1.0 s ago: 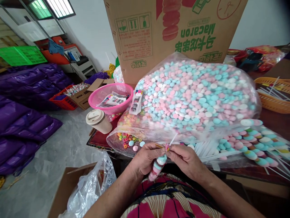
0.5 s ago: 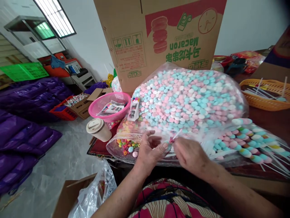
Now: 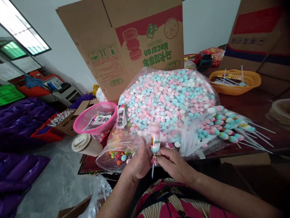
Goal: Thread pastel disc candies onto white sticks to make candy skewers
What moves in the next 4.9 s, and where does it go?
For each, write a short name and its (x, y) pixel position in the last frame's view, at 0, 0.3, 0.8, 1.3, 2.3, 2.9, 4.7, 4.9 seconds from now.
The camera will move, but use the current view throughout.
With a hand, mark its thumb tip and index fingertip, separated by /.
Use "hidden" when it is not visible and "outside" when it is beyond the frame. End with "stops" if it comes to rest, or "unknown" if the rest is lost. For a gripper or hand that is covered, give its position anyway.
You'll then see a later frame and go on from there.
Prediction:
wrapped pastel candy skewer: (155, 140) (154, 131) hidden hidden hidden hidden hidden hidden
pastel candy skewer: hidden hidden hidden hidden hidden hidden (197, 127) (196, 137)
clear printed candy wrapper: hidden hidden hidden hidden hidden (161, 158) (175, 134) (172, 138)
large clear bag of pastel disc candies: (163, 106) (163, 106) (167, 102) (168, 97) (165, 100) stops
left hand: (141, 136)/(165, 141) (154, 144)/(161, 143) (154, 153)/(156, 143) (135, 116)/(135, 118) (151, 138)/(149, 128) (162, 161)/(163, 164) (167, 137)/(172, 137) (165, 140)/(170, 140)

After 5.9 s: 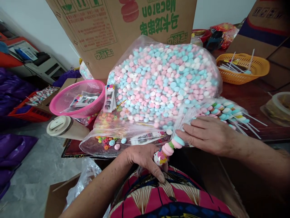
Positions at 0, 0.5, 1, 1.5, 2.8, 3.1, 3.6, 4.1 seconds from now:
pastel candy skewer: (171, 146) (167, 150) (167, 148) (160, 149) (157, 148) (159, 148) (159, 145) (157, 145)
clear printed candy wrapper: (159, 158) (162, 152) (159, 148) (158, 149) (157, 148) (159, 148) (159, 145) (157, 145)
left hand: (164, 183)/(167, 173) (173, 165)/(171, 156) (160, 156)/(159, 147) (167, 159)/(164, 148) (158, 154)/(160, 149) (166, 159)/(165, 146) (162, 150)/(161, 145) (163, 154)/(161, 143)
right hand: (189, 136)/(176, 136) (182, 145)/(175, 146) (188, 148)/(182, 151) (184, 144)/(181, 147) (182, 144)/(184, 149) (179, 143)/(183, 149) (166, 144)/(166, 144) (165, 144)/(166, 146)

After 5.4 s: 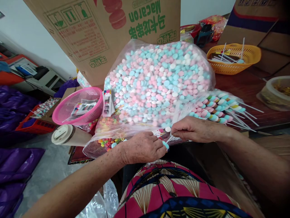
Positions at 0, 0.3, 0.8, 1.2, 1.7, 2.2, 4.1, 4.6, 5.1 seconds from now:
pastel candy skewer: (162, 147) (152, 157) (146, 158) (132, 169) (131, 175) (124, 176) hidden hidden (127, 155)
clear printed candy wrapper: (161, 148) (152, 157) (148, 156) (133, 166) (132, 173) (124, 176) hidden hidden (127, 155)
large clear bag of pastel disc candies: (157, 84) (157, 84) (157, 84) (157, 84) (157, 84) (157, 84) (157, 80) (156, 81) (152, 81)
left hand: (162, 151)/(159, 150) (161, 143)/(159, 145) (153, 146)/(156, 151) (140, 152)/(141, 157) (140, 153)/(140, 157) (131, 167)/(131, 173) unknown
right hand: (174, 136)/(183, 141) (167, 140)/(172, 146) (158, 138)/(163, 143) (138, 153)/(143, 157) (139, 155)/(133, 154) (139, 160)/(139, 163) (145, 125)/(146, 127) (145, 123)/(145, 125) (133, 124)/(134, 127)

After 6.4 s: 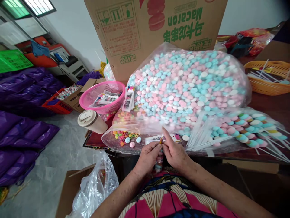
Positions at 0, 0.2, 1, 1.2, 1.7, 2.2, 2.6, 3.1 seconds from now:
pastel candy skewer: (159, 160) (162, 158) (179, 151) (178, 147) (174, 147) (172, 139) (172, 137) (174, 140)
clear printed candy wrapper: (159, 160) (162, 158) (179, 151) (178, 147) (174, 147) (172, 139) (172, 137) (174, 140)
gold twist tie: (161, 141) (164, 141) (182, 130) (182, 126) (179, 127) (177, 120) stops
left hand: (163, 145)/(166, 147) (168, 147)/(170, 143) (188, 131)/(179, 129) (184, 126)/(175, 128) (180, 125)/(177, 130) (179, 119)/(173, 121) (179, 122)/(175, 124) (178, 122)/(175, 121)
right hand: (164, 145)/(162, 128) (168, 144)/(172, 125) (181, 133)/(179, 137) (180, 129)/(180, 136) (177, 129)/(181, 134) (178, 125)/(172, 126) (177, 123)/(177, 130) (180, 123)/(180, 130)

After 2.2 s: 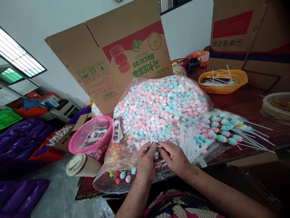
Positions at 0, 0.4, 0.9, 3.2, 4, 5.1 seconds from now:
left hand: (157, 144)/(155, 146) (158, 146)/(158, 148) (159, 145)/(159, 144) (147, 153)/(148, 148) (151, 158)/(150, 155) (169, 151)/(168, 154)
right hand: (160, 148)/(156, 150) (159, 146)/(161, 153) (162, 145)/(164, 152) (192, 163)/(191, 167) (174, 146)/(175, 149) (174, 148)/(170, 141)

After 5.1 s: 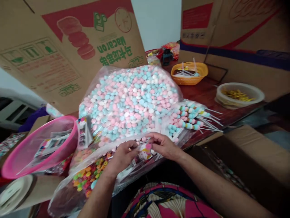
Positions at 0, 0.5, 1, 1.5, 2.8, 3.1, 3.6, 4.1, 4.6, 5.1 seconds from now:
pastel candy skewer: hidden hidden hidden hidden (181, 135) (177, 138) (174, 146) (171, 151) (165, 154) (165, 153)
clear printed candy wrapper: (144, 150) (151, 149) (157, 148) (166, 144) (154, 145) (155, 144) (158, 150) (159, 156) (159, 156) (153, 159)
left hand: (143, 150)/(142, 152) (153, 154)/(150, 152) (159, 152)/(158, 156) (165, 150)/(163, 158) (145, 150)/(151, 149) (145, 149)/(150, 150) (154, 150)/(153, 152) (170, 168)/(163, 161) (165, 162)/(165, 150) (155, 166)/(153, 159)
right hand: (148, 145)/(145, 137) (152, 148)/(153, 153) (161, 147)/(164, 151) (169, 142)/(173, 147) (204, 135)/(198, 132) (204, 138)/(197, 137) (193, 144)/(188, 145) (192, 143)/(184, 146) (184, 151)/(179, 155) (184, 147)/(179, 150)

